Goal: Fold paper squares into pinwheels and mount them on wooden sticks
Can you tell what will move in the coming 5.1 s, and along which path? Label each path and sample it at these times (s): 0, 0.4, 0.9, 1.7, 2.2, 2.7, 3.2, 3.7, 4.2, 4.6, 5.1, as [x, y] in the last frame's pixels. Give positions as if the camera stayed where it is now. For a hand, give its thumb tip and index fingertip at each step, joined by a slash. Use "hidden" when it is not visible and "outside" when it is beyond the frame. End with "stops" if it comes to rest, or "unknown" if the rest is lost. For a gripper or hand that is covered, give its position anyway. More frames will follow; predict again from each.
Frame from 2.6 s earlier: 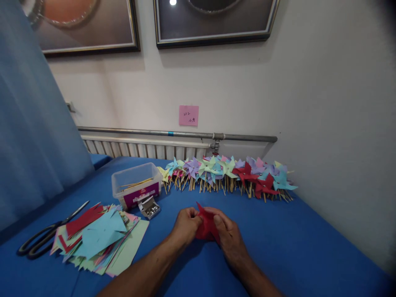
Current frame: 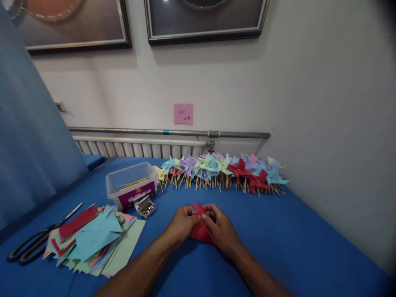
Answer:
red paper pinwheel: [200, 224] [201, 225] [201, 225] [197, 215] [196, 216] [196, 217] [197, 218] [197, 219] [199, 217] [199, 214] [200, 214]
left hand: [202, 218]/[196, 218] [203, 218]/[195, 218] [203, 217]/[195, 218] [195, 207]/[189, 208] [194, 210]/[188, 211] [196, 211]/[190, 213] [202, 213]/[194, 214] [200, 213]/[193, 214] [201, 210]/[194, 213] stops
right hand: [203, 213]/[200, 212] [203, 213]/[200, 211] [204, 214]/[201, 208] [208, 210]/[206, 197] [205, 219]/[197, 214] [204, 217]/[199, 221] [201, 213]/[204, 220] [200, 215]/[203, 220] [203, 208]/[207, 198] [201, 208]/[203, 208] [201, 206]/[200, 212]

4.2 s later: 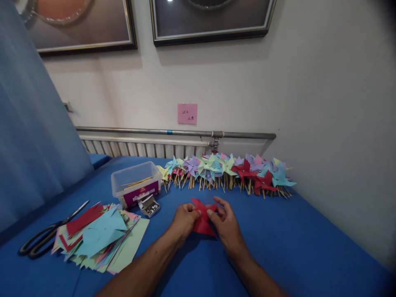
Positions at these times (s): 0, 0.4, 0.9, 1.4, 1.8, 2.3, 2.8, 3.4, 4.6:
red paper pinwheel: [204, 218] [203, 215] [204, 215] [204, 215] [204, 215] [204, 218] [197, 210] [195, 210] [199, 206]
left hand: [205, 211]/[198, 213] [205, 209]/[198, 212] [204, 210]/[198, 213] [206, 211]/[199, 213] [206, 211]/[200, 214] [205, 214]/[200, 215] [198, 205]/[192, 207] [195, 203]/[187, 208] [202, 205]/[198, 209]
right hand: [207, 208]/[211, 198] [206, 208]/[207, 209] [205, 207]/[204, 212] [204, 211]/[204, 214] [204, 212]/[204, 214] [204, 213]/[203, 215] [204, 215]/[205, 200] [205, 224]/[196, 212] [205, 210]/[207, 221]

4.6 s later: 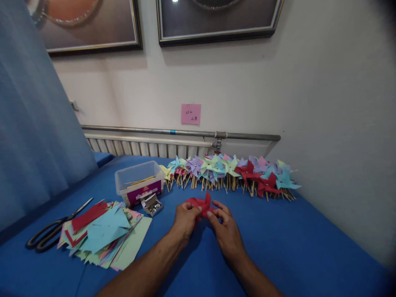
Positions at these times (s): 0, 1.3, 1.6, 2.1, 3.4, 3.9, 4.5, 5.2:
red paper pinwheel: [202, 206] [204, 208] [204, 208] [204, 208] [203, 208] [203, 208] [208, 216] [214, 210]
left hand: [205, 206]/[201, 209] [206, 209]/[200, 212] [206, 209]/[200, 213] [206, 208]/[200, 213] [205, 208]/[202, 210] [205, 208]/[201, 212] [210, 215]/[205, 217] [199, 209]/[197, 216]
right hand: [208, 211]/[210, 222] [207, 214]/[208, 223] [209, 214]/[210, 223] [208, 213]/[207, 222] [205, 213]/[208, 223] [209, 208]/[211, 210] [206, 213]/[206, 214] [213, 207]/[214, 210]

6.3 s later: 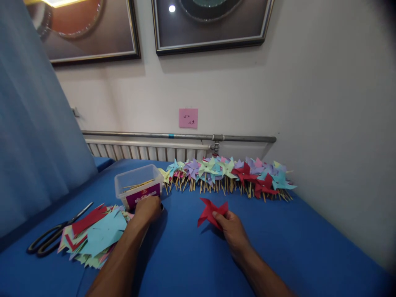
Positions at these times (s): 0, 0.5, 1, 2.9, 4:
left hand: [158, 206]/[157, 209] [158, 206]/[157, 207] [158, 208]/[157, 209] [180, 219]/[184, 223] [186, 219]/[186, 223]

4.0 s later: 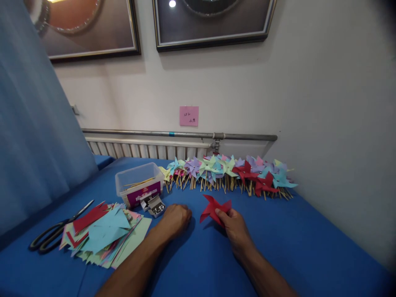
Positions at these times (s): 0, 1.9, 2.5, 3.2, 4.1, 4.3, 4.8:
red paper pinwheel: [215, 210] [208, 213] stops
left hand: [187, 217]/[187, 221] [200, 212]/[202, 215] stops
right hand: [214, 207]/[214, 209] [204, 211]/[203, 213] [205, 209]/[204, 213] [205, 210]/[205, 211] [204, 213]/[205, 214] [204, 213]/[205, 214] [204, 212]/[206, 211]

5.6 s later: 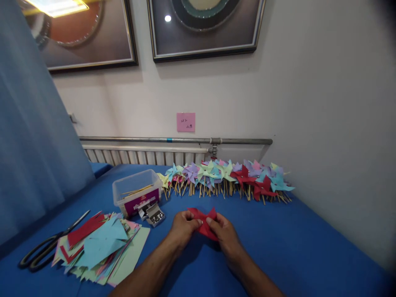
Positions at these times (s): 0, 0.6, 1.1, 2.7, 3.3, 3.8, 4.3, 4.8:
red paper pinwheel: [204, 222] [204, 223] [205, 222] [203, 226] [209, 211] [211, 213] stops
wooden stick: hidden hidden hidden hidden [193, 204] [198, 215] [198, 219] [199, 220]
left hand: [205, 221]/[197, 222] [204, 222]/[197, 222] [200, 211]/[195, 223] [148, 173]/[144, 177] [190, 207]/[191, 214] [194, 215]/[195, 222] [197, 218]/[194, 226] [197, 219]/[196, 225]
right hand: [205, 217]/[205, 220] [201, 221]/[200, 218] [204, 220]/[203, 215] [200, 223]/[202, 222] [207, 210]/[211, 212] stops

